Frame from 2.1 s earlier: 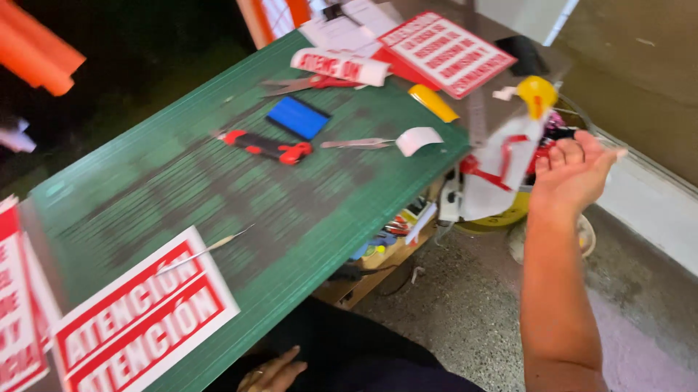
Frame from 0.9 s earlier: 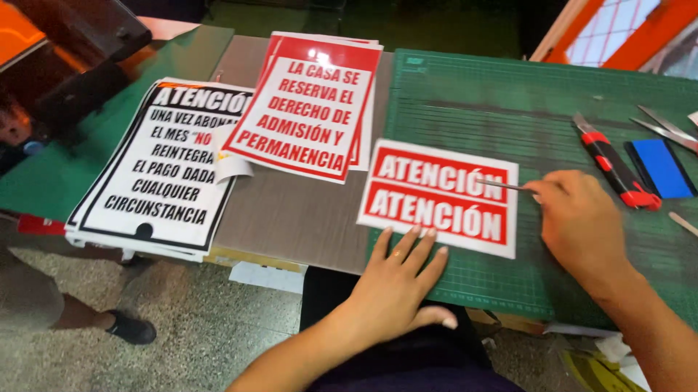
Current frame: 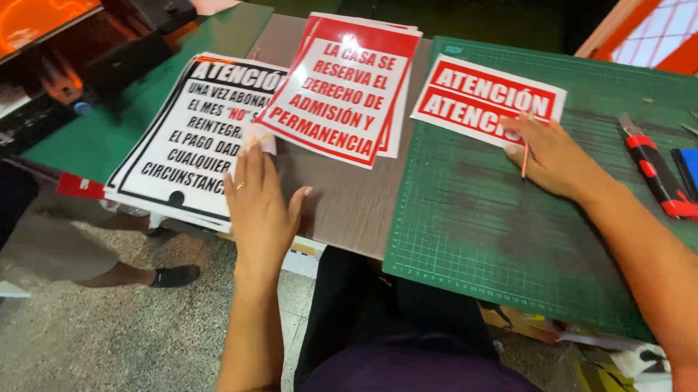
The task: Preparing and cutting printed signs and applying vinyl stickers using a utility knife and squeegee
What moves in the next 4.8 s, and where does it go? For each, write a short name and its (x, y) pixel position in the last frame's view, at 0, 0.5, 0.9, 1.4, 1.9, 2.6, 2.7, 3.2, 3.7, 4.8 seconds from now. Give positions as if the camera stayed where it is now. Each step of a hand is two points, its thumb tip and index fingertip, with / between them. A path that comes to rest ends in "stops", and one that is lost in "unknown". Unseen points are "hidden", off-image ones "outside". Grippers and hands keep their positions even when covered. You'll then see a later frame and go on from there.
metal weeding pick: (526, 155) (658, 204) (641, 255) stops
small white sheet with yellow stickers: (264, 144) (510, 244) (514, 244) (504, 244) stops
red and black utility knife: (654, 169) (654, 169) (654, 169) (652, 165) (593, 278) (552, 257) (550, 257) (572, 266) (629, 303) (550, 279)
left hand: (308, 185)/(265, 149) (503, 347)/(511, 285) (498, 295)/(514, 283) (497, 268)/(520, 203) (478, 269)/(507, 179) (476, 272)/(507, 194) (476, 272)/(507, 190) (477, 270)/(507, 196) (475, 270)/(507, 195) (480, 269)/(489, 243)
right hand: (509, 149)/(502, 125) (646, 194)/(641, 168) (628, 255)/(668, 289) (625, 179)/(664, 147) (580, 302)/(562, 245) (554, 282)/(517, 246) (557, 282)/(516, 247) (597, 287)/(535, 254) (647, 332)/(593, 287) (563, 302)/(524, 271)

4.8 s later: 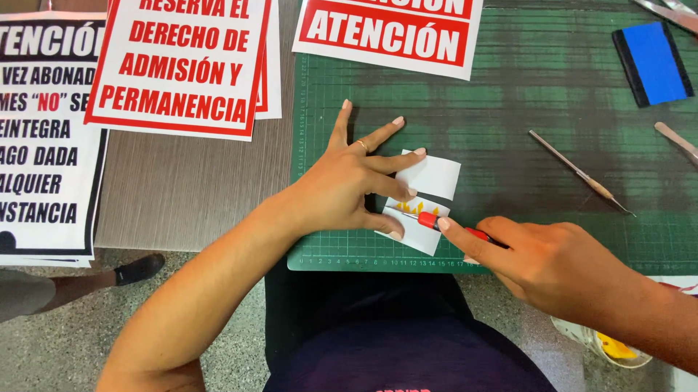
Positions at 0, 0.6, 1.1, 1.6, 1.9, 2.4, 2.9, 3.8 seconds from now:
red and black utility knife: (474, 234) (493, 236) (551, 264) (531, 195) (515, 139) (503, 141) stops
white backing paper offcut: (431, 174) (431, 174) (431, 174) (431, 174) (431, 174) (437, 160) (483, 189) outside
narrow white backing paper offcut: hidden hidden (417, 232) (417, 232) (417, 232) (403, 254) (407, 262) hidden
left hand: (399, 238)/(408, 202) (398, 240)/(408, 201) (398, 240)/(408, 201) (407, 241)/(417, 184) (416, 209)/(412, 173) (394, 249)/(392, 250) (394, 257)/(393, 255) (448, 260)/(446, 254)
right hand: (494, 252)/(447, 229) (539, 250)/(466, 232) (559, 280)/(520, 255) (499, 227)/(523, 211) (499, 156)/(517, 134) (438, 169)/(432, 132) (471, 209)/(484, 186) outside

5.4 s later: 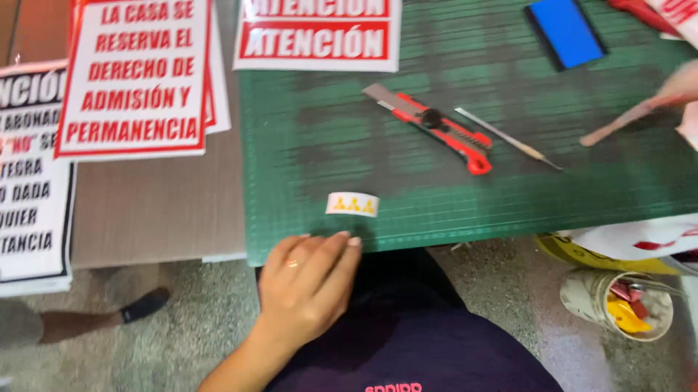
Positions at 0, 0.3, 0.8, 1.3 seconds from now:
small pinkish-white tape scrap: (688, 125) (386, 191) (367, 200) (369, 197)
left hand: (345, 264)/(357, 245) (370, 255)/(354, 212) (363, 258)/(351, 212) (362, 259)/(351, 213)
right hand: (601, 133)/(586, 144) (381, 205)/(390, 200) (369, 210)/(376, 203) (373, 212)/(375, 201)

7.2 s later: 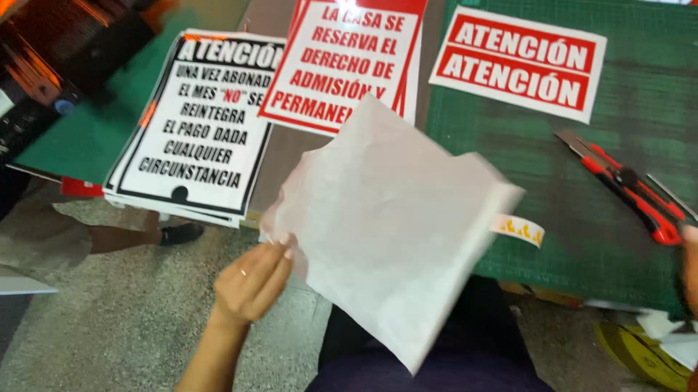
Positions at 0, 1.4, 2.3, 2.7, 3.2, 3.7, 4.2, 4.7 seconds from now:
small white sheet with yellow stickers: (518, 229) (510, 231) (697, 159) stops
red and black utility knife: (626, 185) (626, 185) (626, 185) (611, 189) (482, 219) (479, 223) (510, 242) (580, 313)
large white transfer tape sheet: (387, 223) (349, 222) (364, 236) (357, 242) stops
left hand: (292, 249)/(290, 252) (448, 311)/(440, 273) (501, 275)/(491, 249) (470, 274)/(494, 251) (465, 270)/(437, 206) (467, 270)/(428, 193) stops
right hand: (684, 225)/(666, 230) (532, 279)/(486, 257) (632, 196)/(644, 172) (599, 206)/(607, 169) (494, 237)/(475, 197) (503, 245)/(474, 206) (532, 273)/(502, 234) (630, 353)/(582, 306)

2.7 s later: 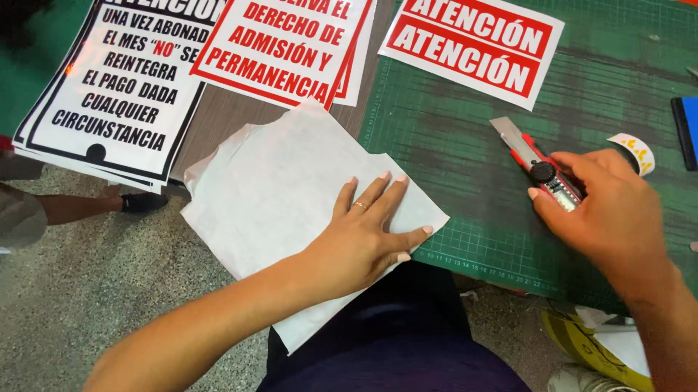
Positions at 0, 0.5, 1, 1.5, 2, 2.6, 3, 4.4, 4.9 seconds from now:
red and black utility knife: (548, 176) (412, 197) (411, 202) (441, 224) (502, 298) (540, 185) stops
large white transfer tape sheet: (303, 209) (303, 209) (303, 209) (303, 209) (303, 209) (301, 204) (305, 204) (673, 64) (659, 18)
narrow strip of transfer tape: hidden hidden hidden hidden hidden (402, 177) (403, 181) (424, 198) (424, 198)
left hand: (405, 255)/(430, 233) (401, 250)/(378, 182) (401, 250)/(369, 167) (402, 250)/(369, 168) (400, 251)/(368, 169) (384, 267)/(376, 262) (382, 269)/(374, 259) outside unknown
right hand: (540, 195)/(553, 157) (429, 218)/(416, 176) (439, 227)/(415, 185) (464, 256)/(438, 215) (546, 338)/(507, 291) (475, 219)/(439, 203) (434, 217)/(413, 197) unknown

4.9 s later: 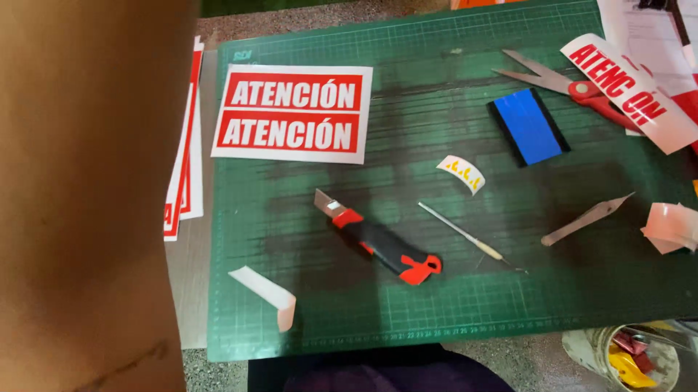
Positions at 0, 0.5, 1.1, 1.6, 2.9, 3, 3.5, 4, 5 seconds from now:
red and black utility knife: (378, 241) (378, 241) (378, 241) (378, 241) (347, 240) (342, 250) (320, 251) (337, 223) (263, 236)
large white transfer tape sheet: (417, 53) (439, 10) (430, 3) (418, 22) (418, 22) (418, 22) (418, 22) (418, 22) hidden
narrow strip of transfer tape: (267, 292) (267, 292) (267, 292) (267, 292) (260, 296) (264, 297) (262, 291) (264, 296) (280, 324)

